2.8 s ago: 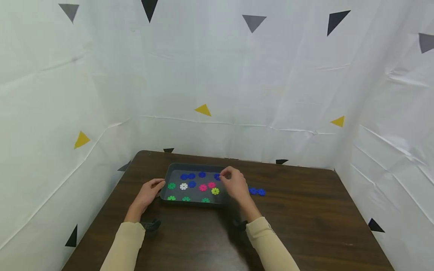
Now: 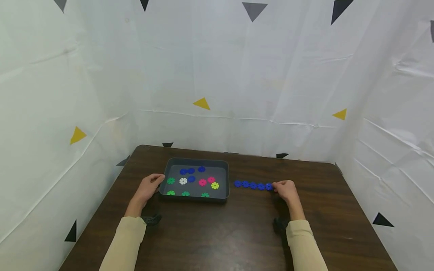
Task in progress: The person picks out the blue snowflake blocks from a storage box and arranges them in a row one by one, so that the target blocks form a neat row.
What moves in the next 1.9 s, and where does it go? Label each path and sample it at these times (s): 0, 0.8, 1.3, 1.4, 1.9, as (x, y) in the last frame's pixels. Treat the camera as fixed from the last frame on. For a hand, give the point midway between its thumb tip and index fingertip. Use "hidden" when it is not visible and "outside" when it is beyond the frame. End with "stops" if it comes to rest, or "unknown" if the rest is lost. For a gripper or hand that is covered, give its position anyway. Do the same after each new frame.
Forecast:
right hand: (273, 183) (274, 183) (268, 180) (265, 179) (238, 171)

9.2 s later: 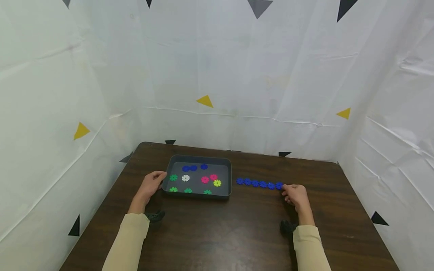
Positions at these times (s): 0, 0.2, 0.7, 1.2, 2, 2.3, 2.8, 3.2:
right hand: (281, 186) (281, 186) (281, 186) (273, 180) (229, 168) (218, 168) (210, 166) (206, 165)

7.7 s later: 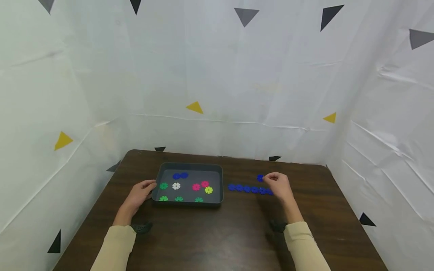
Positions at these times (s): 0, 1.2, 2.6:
blue snowflake block: (260, 178) (279, 191) (279, 192)
right hand: (264, 176) (281, 190) (283, 186)

